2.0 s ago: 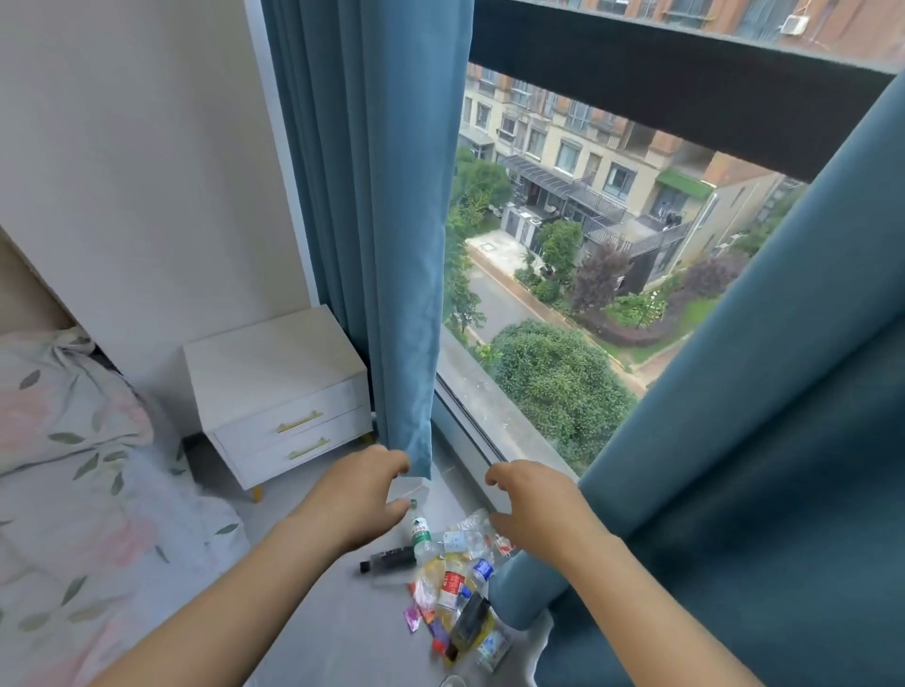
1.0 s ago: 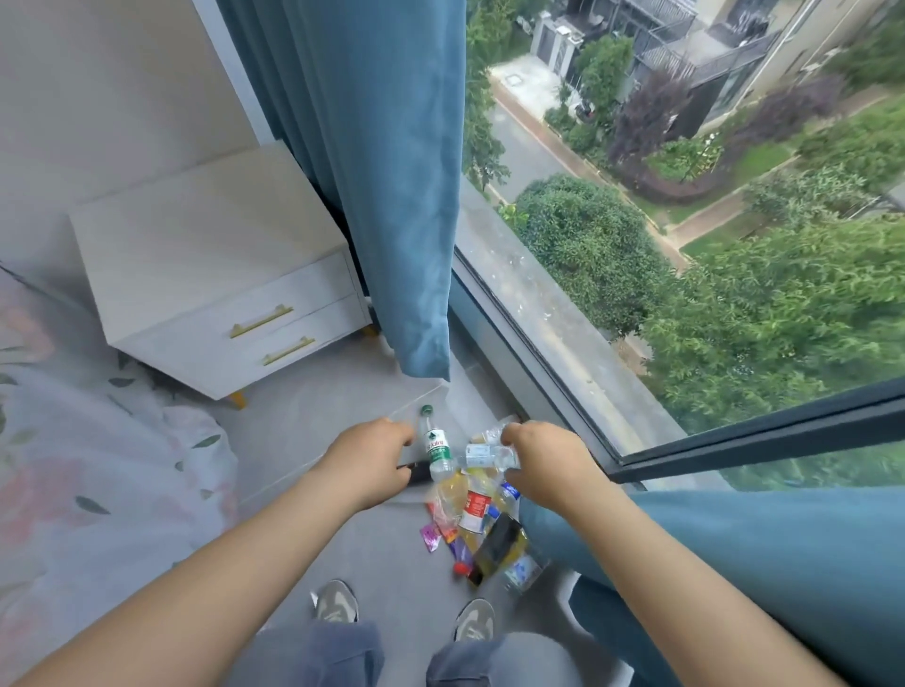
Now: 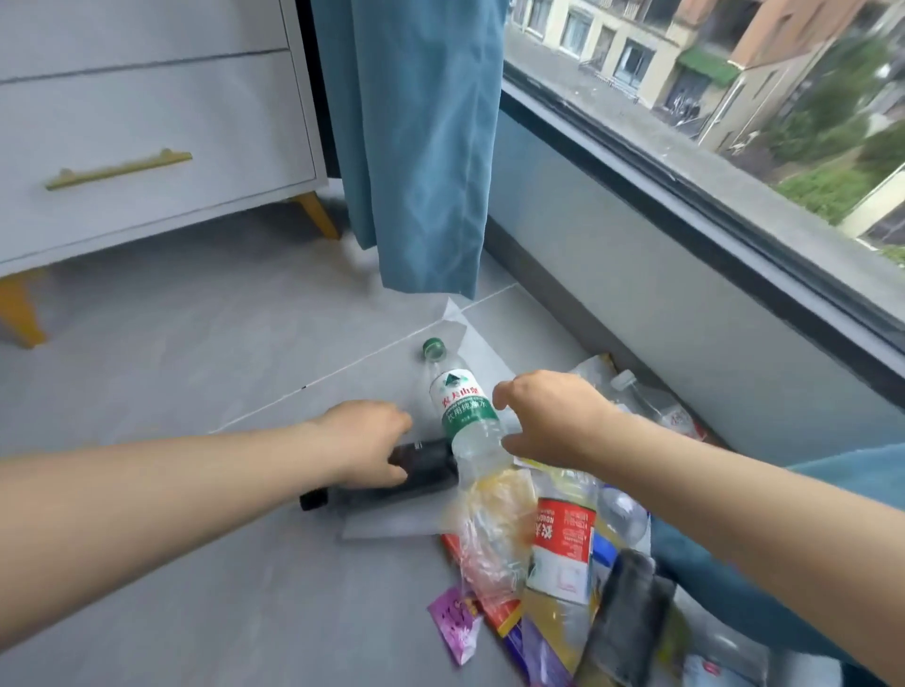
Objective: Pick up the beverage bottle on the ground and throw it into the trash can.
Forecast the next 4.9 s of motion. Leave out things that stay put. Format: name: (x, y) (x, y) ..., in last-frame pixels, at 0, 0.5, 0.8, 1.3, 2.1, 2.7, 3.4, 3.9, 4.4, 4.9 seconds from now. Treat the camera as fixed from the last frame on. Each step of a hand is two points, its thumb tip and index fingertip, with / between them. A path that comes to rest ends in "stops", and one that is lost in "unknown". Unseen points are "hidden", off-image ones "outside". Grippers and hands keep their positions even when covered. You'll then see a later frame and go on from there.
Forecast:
dark bottle with black cap: (396, 470) (392, 474) (390, 475) (356, 449) (349, 454) (352, 446) (387, 302) outside hidden hidden
green-label water bottle: (462, 405) (462, 405) (450, 393) (468, 392) (439, 418) (433, 405) (533, 304) outside hidden hidden
left hand: (407, 464)/(398, 432) (381, 492)/(376, 456) (378, 491)/(373, 453) (364, 469)/(338, 439) (357, 473)/(334, 434) (349, 490)/(335, 404) (372, 319)/(358, 295) unknown
right hand: (502, 424)/(495, 396) (463, 431)/(477, 387) (443, 428)/(464, 377) (466, 427)/(492, 387) (458, 449)/(481, 408) (431, 448)/(456, 410) (531, 323)/(552, 294) outside unknown

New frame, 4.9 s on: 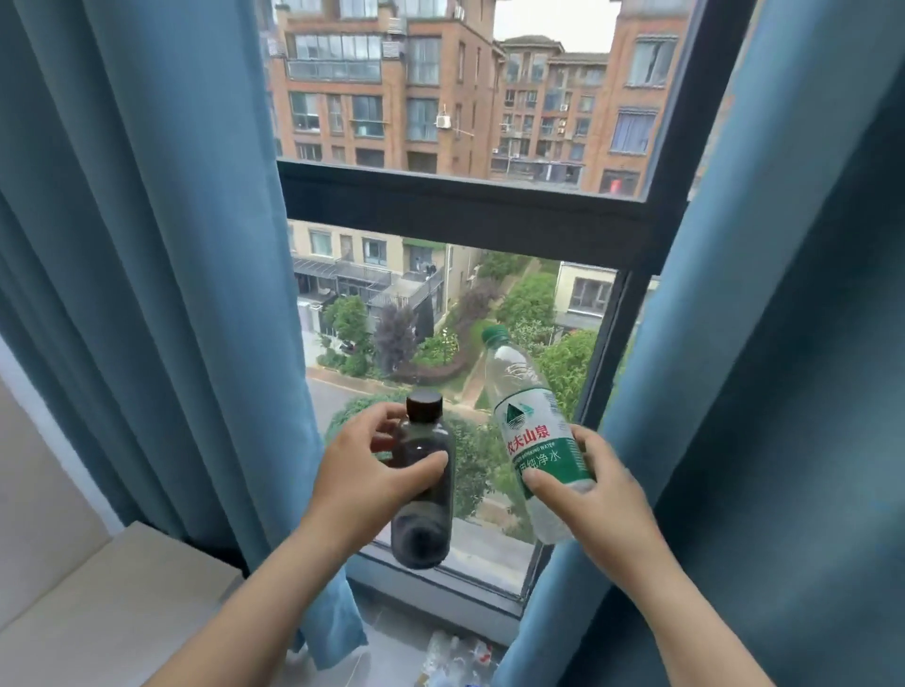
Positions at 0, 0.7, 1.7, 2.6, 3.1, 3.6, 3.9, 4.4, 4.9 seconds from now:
dark bottle with black cap: (421, 484) outside outside outside outside outside outside stops
green-label water bottle: (534, 436) outside hidden outside outside outside outside outside outside
left hand: (445, 455)/(424, 418) outside outside outside outside outside outside outside outside
right hand: (526, 471)/(554, 420) outside unknown

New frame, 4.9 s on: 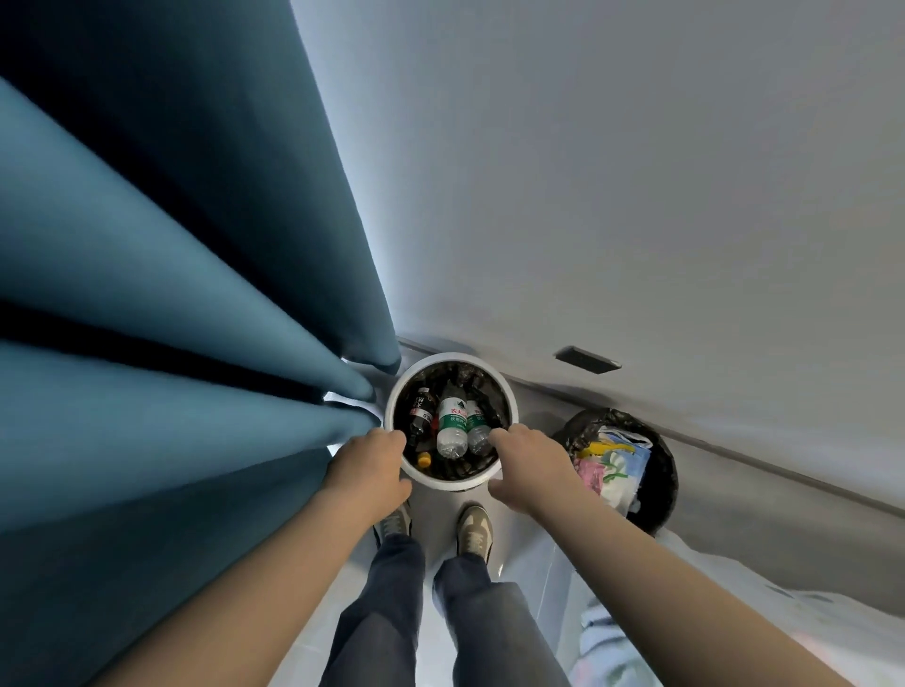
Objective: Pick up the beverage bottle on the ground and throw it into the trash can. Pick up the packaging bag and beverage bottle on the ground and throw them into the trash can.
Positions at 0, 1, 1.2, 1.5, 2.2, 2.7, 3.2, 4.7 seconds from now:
left hand: (407, 469)/(397, 445) outside outside unknown
right hand: (493, 471)/(496, 445) outside outside unknown

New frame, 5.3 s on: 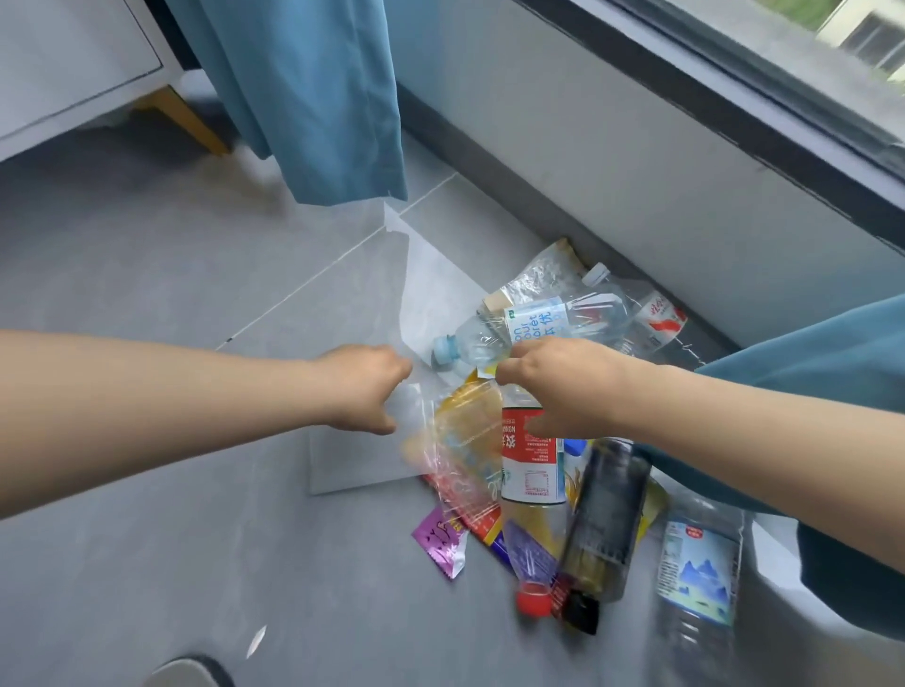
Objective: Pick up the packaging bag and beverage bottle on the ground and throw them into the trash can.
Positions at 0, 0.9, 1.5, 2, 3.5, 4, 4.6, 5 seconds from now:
red-label water bottle with red cap: (533, 475) (548, 499) (547, 499) (544, 484) outside hidden hidden hidden
yellow packaging bag with clear plastic wrappers: (467, 432) (476, 438) (476, 435) (470, 440) outside hidden hidden hidden
left hand: (399, 419)/(401, 375) (448, 452)/(434, 392) (472, 451)/(455, 397) (460, 452)/(452, 429) outside unknown
right hand: (523, 414)/(495, 376) (570, 466)/(511, 428) (570, 467)/(508, 430) (574, 470)/(520, 415) outside unknown

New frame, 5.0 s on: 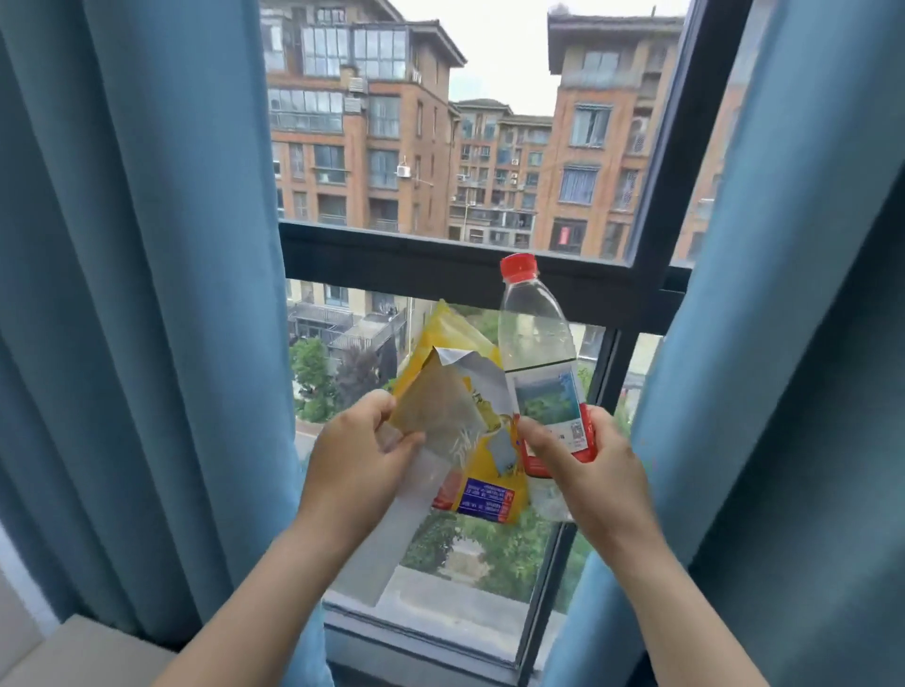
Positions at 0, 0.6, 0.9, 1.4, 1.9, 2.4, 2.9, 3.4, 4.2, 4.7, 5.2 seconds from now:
red-label water bottle with red cap: (546, 397) outside outside hidden hidden hidden hidden hidden outside outside outside
yellow packaging bag with clear plastic wrappers: (443, 425) (733, 207) outside outside hidden hidden hidden hidden outside outside outside
left hand: (420, 425)/(409, 420) (669, 256)/(647, 260) (883, 156)/(880, 138) outside unknown
right hand: (523, 423)/(544, 418) outside outside unknown

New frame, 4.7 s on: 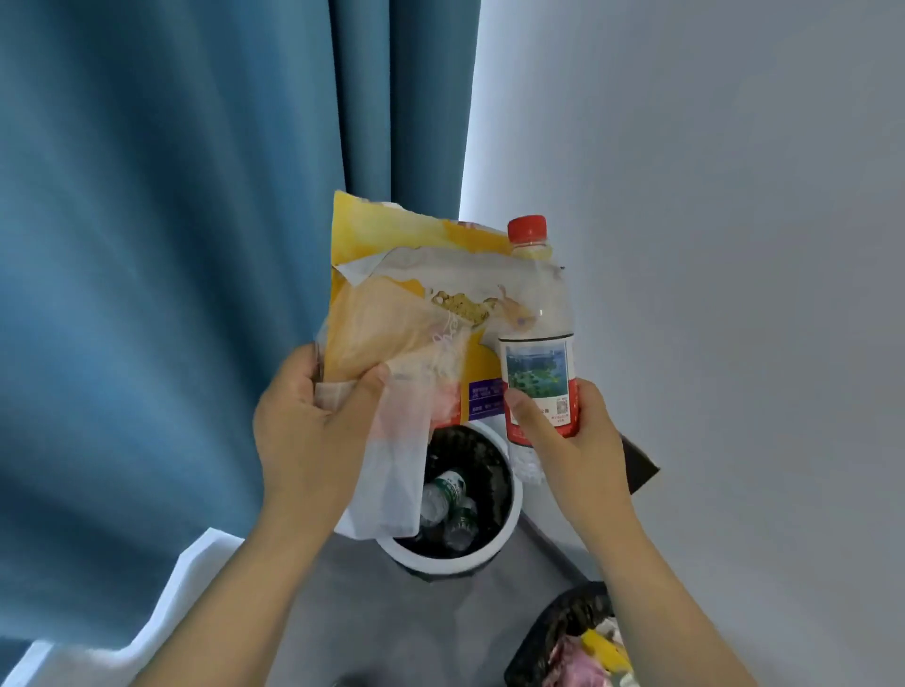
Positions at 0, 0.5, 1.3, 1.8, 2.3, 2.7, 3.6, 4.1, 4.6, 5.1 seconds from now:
red-label water bottle with red cap: (536, 358) (514, 490) (492, 516) (484, 483) (484, 498) (481, 525) (482, 512) stops
yellow packaging bag with clear plastic wrappers: (419, 329) (392, 459) (372, 465) (371, 459) (372, 460) (415, 468) (686, 590) outside outside (624, 685)
left hand: (378, 363)/(364, 373) (359, 492)/(342, 511) (349, 489)/(338, 497) (349, 483)/(338, 491) (349, 481)/(337, 499) (384, 480)/(371, 488) (553, 624)/(523, 614) outside/(602, 661) outside/(562, 680) outside/(555, 678)
right hand: (512, 396)/(533, 387) (491, 531)/(511, 531) (475, 532)/(502, 518) (455, 512)/(474, 479) (453, 524)/(479, 495) (465, 513)/(467, 503) (688, 636)/(708, 613) outside outside outside/(632, 669)

